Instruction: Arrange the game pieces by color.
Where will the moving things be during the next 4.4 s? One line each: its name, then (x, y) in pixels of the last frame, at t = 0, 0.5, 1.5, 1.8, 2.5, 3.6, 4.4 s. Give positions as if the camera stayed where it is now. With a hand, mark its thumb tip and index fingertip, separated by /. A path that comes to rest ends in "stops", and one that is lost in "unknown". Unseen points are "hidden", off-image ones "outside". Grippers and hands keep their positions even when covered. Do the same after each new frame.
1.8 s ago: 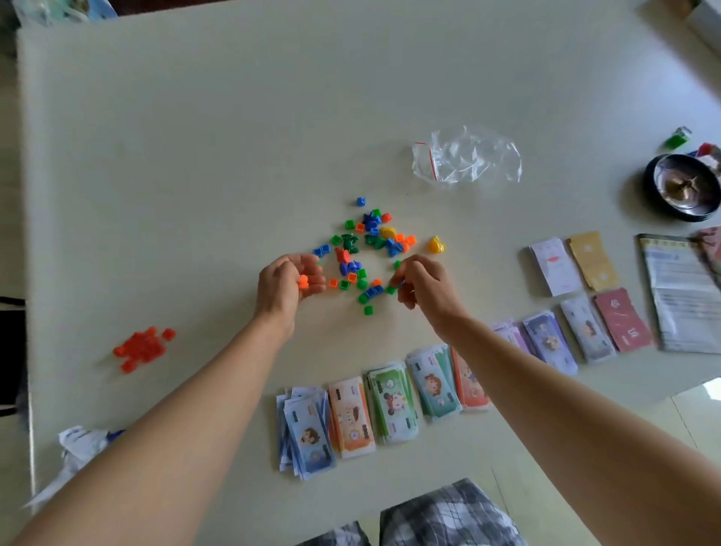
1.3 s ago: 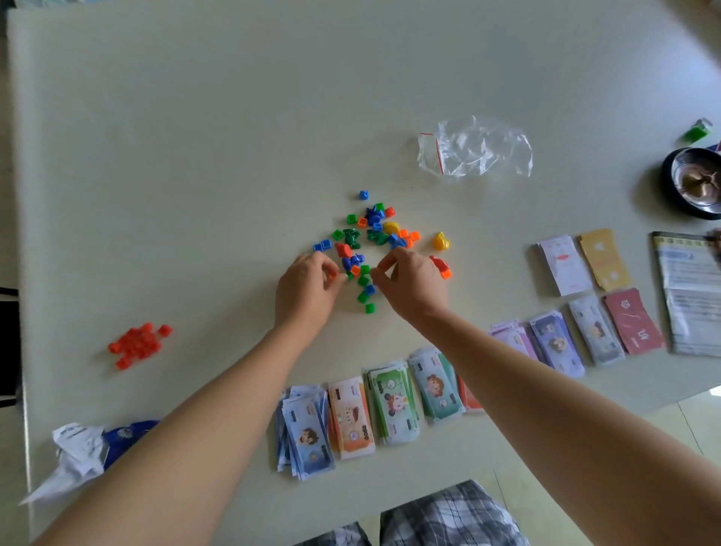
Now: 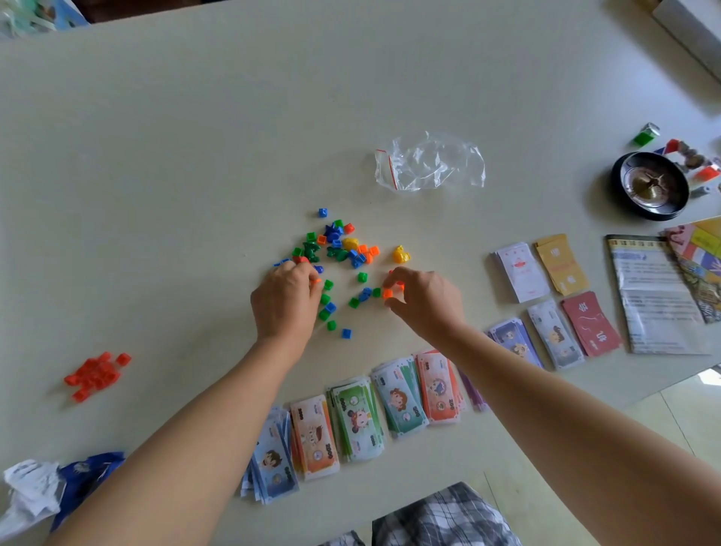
bunch of orange house pieces: (368, 252) (335, 270) (335, 241) (369, 246) (315, 238) hidden (260, 263)
left hand: (315, 275)/(310, 275) (330, 261)/(340, 257) (326, 236)/(342, 236) (346, 223)/(357, 228) (309, 230)/(317, 229) (279, 257)/(287, 253) (205, 272)/(216, 273)
right hand: (388, 293)/(385, 284) (426, 266)/(424, 282) (422, 233)/(408, 241) (379, 247)/(378, 240) (400, 209)/(382, 225) (331, 233)/(328, 234) (254, 250)/(243, 261)

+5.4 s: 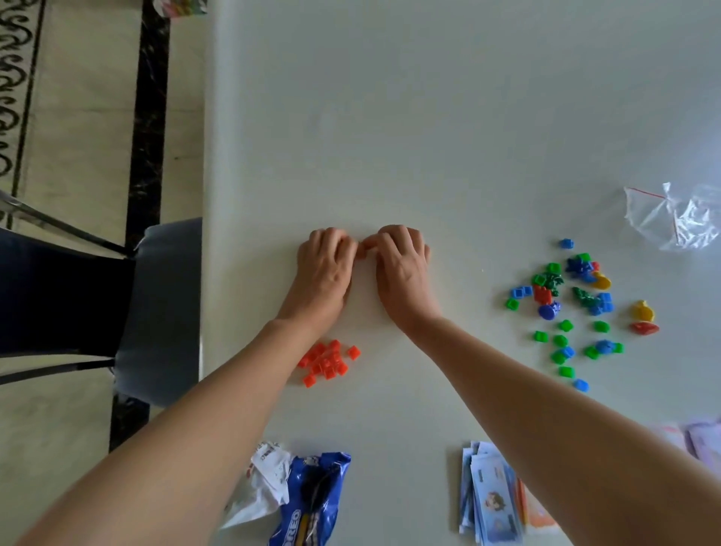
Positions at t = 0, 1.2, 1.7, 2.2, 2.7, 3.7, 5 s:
bunch of orange house pieces: hidden (348, 256) (317, 290) stops
bunch of blue house pieces: (602, 303) (602, 303) (602, 303) (602, 303) (602, 303) (570, 327) (545, 307)
left hand: (335, 270)/(353, 254) (336, 265)/(339, 246) (308, 303)/(304, 280) (312, 308)/(296, 260) (518, 346)/(526, 329) (556, 320)/(589, 322) (568, 305)/(560, 294)
right hand: (382, 258)/(368, 246) (365, 270)/(350, 246) (340, 302)/(317, 275) (347, 305)/(328, 262) (566, 355)/(564, 340) (608, 355)/(614, 338) (603, 303)/(604, 295)

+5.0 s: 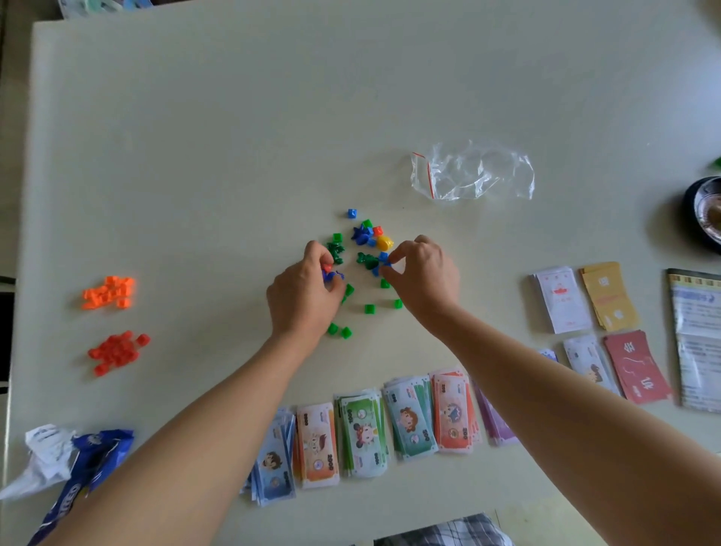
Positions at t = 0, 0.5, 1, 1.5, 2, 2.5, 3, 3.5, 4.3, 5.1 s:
bunch of blue house pieces: (330, 275) (429, 237) (327, 249) (366, 238) (322, 223) (357, 222) (392, 220) (396, 221) hidden (294, 235)
left hand: (335, 269)/(326, 260) (382, 263)/(377, 254) (319, 238)/(335, 246) (370, 236)/(366, 229) (319, 211)/(330, 215) (300, 211)/(321, 224) (317, 213)/(328, 215) (343, 196)/(340, 201) (288, 241)/(280, 264) (210, 248)/(221, 252)
right hand: (383, 263)/(390, 256) (432, 232)/(417, 236) (382, 235)/(399, 255) (407, 217)/(411, 233) (394, 190)/(408, 209) (368, 226)/(375, 222) (389, 203)/(386, 210) (387, 192)/(383, 208) (322, 221)/(312, 241) (291, 222)/(279, 226)

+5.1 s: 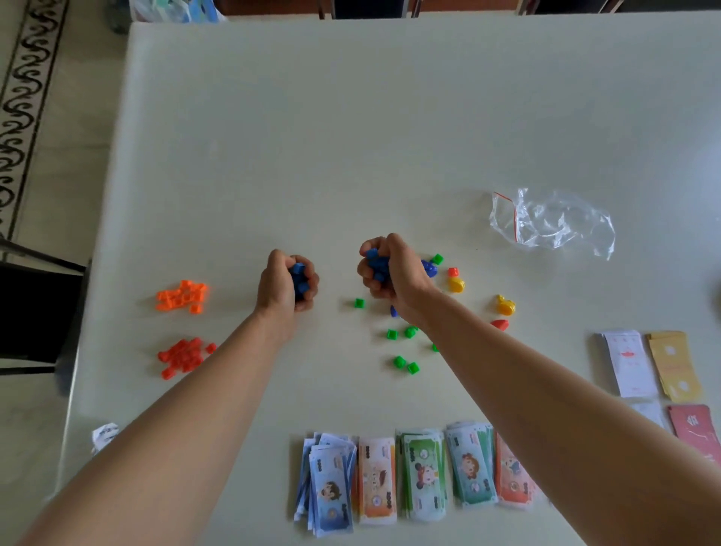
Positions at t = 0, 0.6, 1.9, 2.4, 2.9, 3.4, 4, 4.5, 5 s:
bunch of blue house pieces: (377, 266) (273, 225) (251, 235) (242, 231) (205, 232) (182, 234) stops
left hand: (293, 267)/(307, 274) (229, 230)/(237, 230) (226, 261)/(212, 216) (212, 251)/(210, 217) (195, 243)/(196, 218) (177, 247)/(172, 222) (289, 285)/(294, 270) (362, 316)/(369, 307) (370, 295)/(368, 290)
right hand: (378, 254)/(368, 256) (277, 229)/(268, 225) (262, 255)/(246, 218) (264, 247)/(269, 208) (219, 244)/(217, 218) (198, 247)/(190, 208) (348, 271)/(338, 262) (445, 299)/(433, 282) (452, 270)/(452, 265)

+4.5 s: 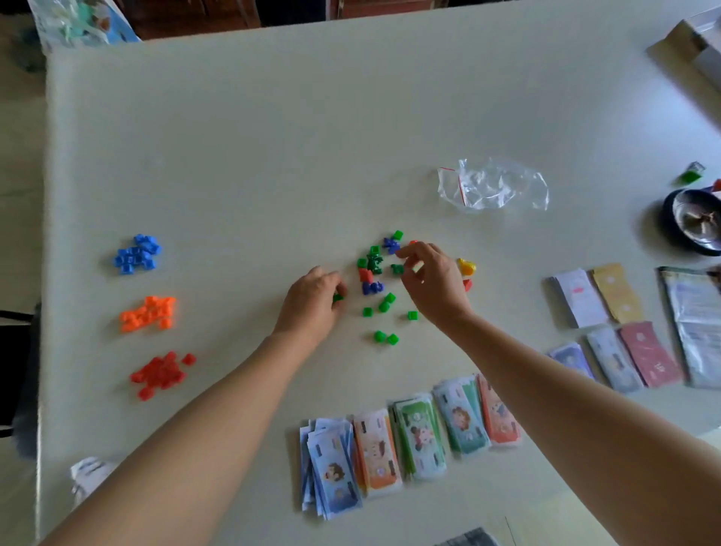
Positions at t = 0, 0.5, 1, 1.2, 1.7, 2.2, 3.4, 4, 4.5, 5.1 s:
bunch of green house pieces: (388, 313) (388, 313) (388, 313) (388, 313) (388, 313) (388, 313) (388, 313) (388, 313) (388, 313) (411, 316)
small red house piece: (413, 244) (414, 244) hidden hidden hidden (202, 338) (195, 346) stops
small green house piece: (337, 297) (337, 281) hidden hidden hidden (131, 331) (177, 223) (139, 206) stops
red figure token: (467, 285) (467, 285) (467, 285) (461, 286) (453, 283) (445, 280) stops
left hand: (338, 300)/(343, 291) (342, 279)/(339, 275) (351, 267)/(373, 277) (386, 274)/(383, 280) (306, 281)/(318, 271) (142, 320)/(146, 323) (127, 248)/(129, 220) (116, 223)/(118, 205) (322, 293)/(330, 286) (400, 346)/(390, 297)
right hand: (412, 269)/(399, 255) (414, 243)/(413, 239) (479, 239)/(469, 254) (465, 273)/(479, 282) (398, 249)/(381, 240) (199, 349)/(192, 339) (181, 229)/(176, 222) (176, 214)/(164, 199) (369, 264)/(362, 257) (420, 332)/(428, 286)

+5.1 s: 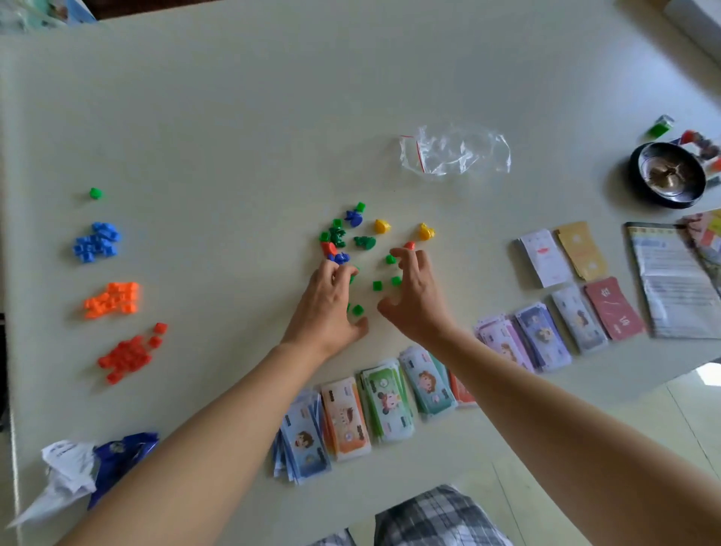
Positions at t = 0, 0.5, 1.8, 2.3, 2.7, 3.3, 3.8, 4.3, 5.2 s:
bunch of green house pieces: (373, 286) (369, 280) (369, 285) (395, 208) (362, 207) (389, 182) (368, 186) (346, 189) (126, 168)
left hand: (364, 317)/(353, 269) (356, 296)/(362, 262) (301, 253)/(316, 258) (329, 231)/(320, 227) (325, 225)/(324, 234) (309, 188)/(310, 200) (329, 208)/(320, 205) (280, 182)/(276, 194) (79, 164)/(85, 165)
right hand: (385, 302)/(392, 257) (373, 289)/(374, 267) (356, 281)/(377, 276) (390, 198)/(381, 207) (371, 209)/(358, 199) (381, 171)/(379, 187) (362, 191)/(356, 203) (337, 173)/(335, 190) (137, 170)/(121, 171)

